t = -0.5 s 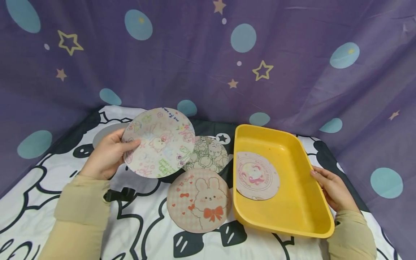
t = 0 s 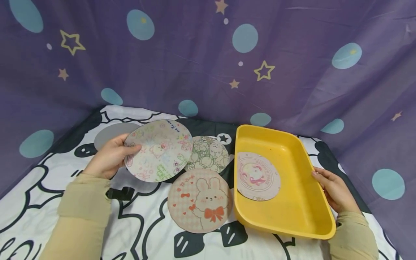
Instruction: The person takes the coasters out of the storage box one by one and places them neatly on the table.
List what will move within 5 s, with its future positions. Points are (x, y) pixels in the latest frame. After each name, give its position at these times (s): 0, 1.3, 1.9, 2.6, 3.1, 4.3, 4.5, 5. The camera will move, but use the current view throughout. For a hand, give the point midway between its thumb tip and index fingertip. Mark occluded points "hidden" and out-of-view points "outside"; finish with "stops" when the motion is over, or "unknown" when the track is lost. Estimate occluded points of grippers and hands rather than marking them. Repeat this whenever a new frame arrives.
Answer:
white round coaster with colorful doodles: (158, 150) (153, 164) (153, 167) (147, 170) (144, 172) (142, 184) stops
left hand: (140, 143) (136, 151) (137, 153) (132, 155) (129, 156) (130, 167) stops

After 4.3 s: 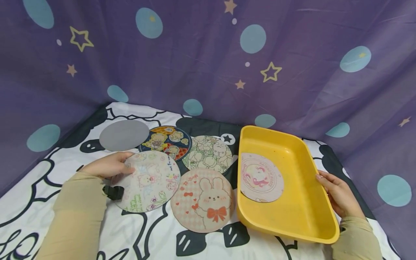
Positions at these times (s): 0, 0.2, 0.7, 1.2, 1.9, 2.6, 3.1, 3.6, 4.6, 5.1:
left hand: (134, 164) (134, 166) (133, 166) (130, 163) (131, 159) (145, 145) (157, 136) (174, 131) (201, 132) (214, 132)

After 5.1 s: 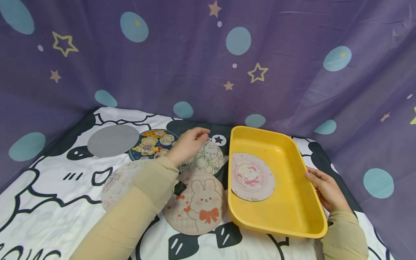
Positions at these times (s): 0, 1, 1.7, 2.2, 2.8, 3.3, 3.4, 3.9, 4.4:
left hand: (204, 133) (233, 138) (245, 135) (255, 135) (262, 144) (262, 153) (260, 154) (255, 159) (249, 161)

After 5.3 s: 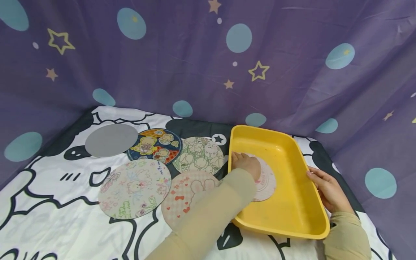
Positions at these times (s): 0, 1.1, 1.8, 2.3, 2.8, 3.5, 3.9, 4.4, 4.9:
pink round coaster with cartoon print: (254, 178) (254, 178) (254, 178) (254, 178) (255, 178) (258, 178) (260, 178) (266, 177) (265, 177)
left hand: (250, 163) (245, 170) (246, 164) (247, 163) (250, 161) (252, 157) (254, 154) (261, 153) (259, 154)

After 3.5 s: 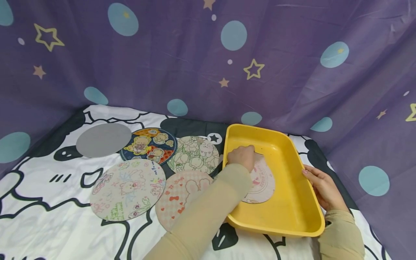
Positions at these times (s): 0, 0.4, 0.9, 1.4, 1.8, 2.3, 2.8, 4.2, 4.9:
pink round coaster with cartoon print: (254, 178) (255, 178) (261, 177) (260, 176) (264, 176) (267, 170) (264, 166) (224, 157) (199, 156)
left hand: (248, 156) (250, 153) (256, 152) (254, 153) (255, 153) (252, 147) (244, 143) (201, 141) (173, 143)

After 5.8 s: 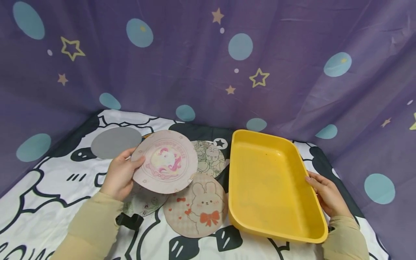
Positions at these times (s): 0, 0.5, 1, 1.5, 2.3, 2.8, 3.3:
pink round coaster with cartoon print: (164, 161) (153, 163) (129, 164) (113, 166) (89, 172) (83, 179) hidden
left hand: (141, 151) (129, 154) (105, 155) (87, 161) (61, 167) (53, 172) unknown

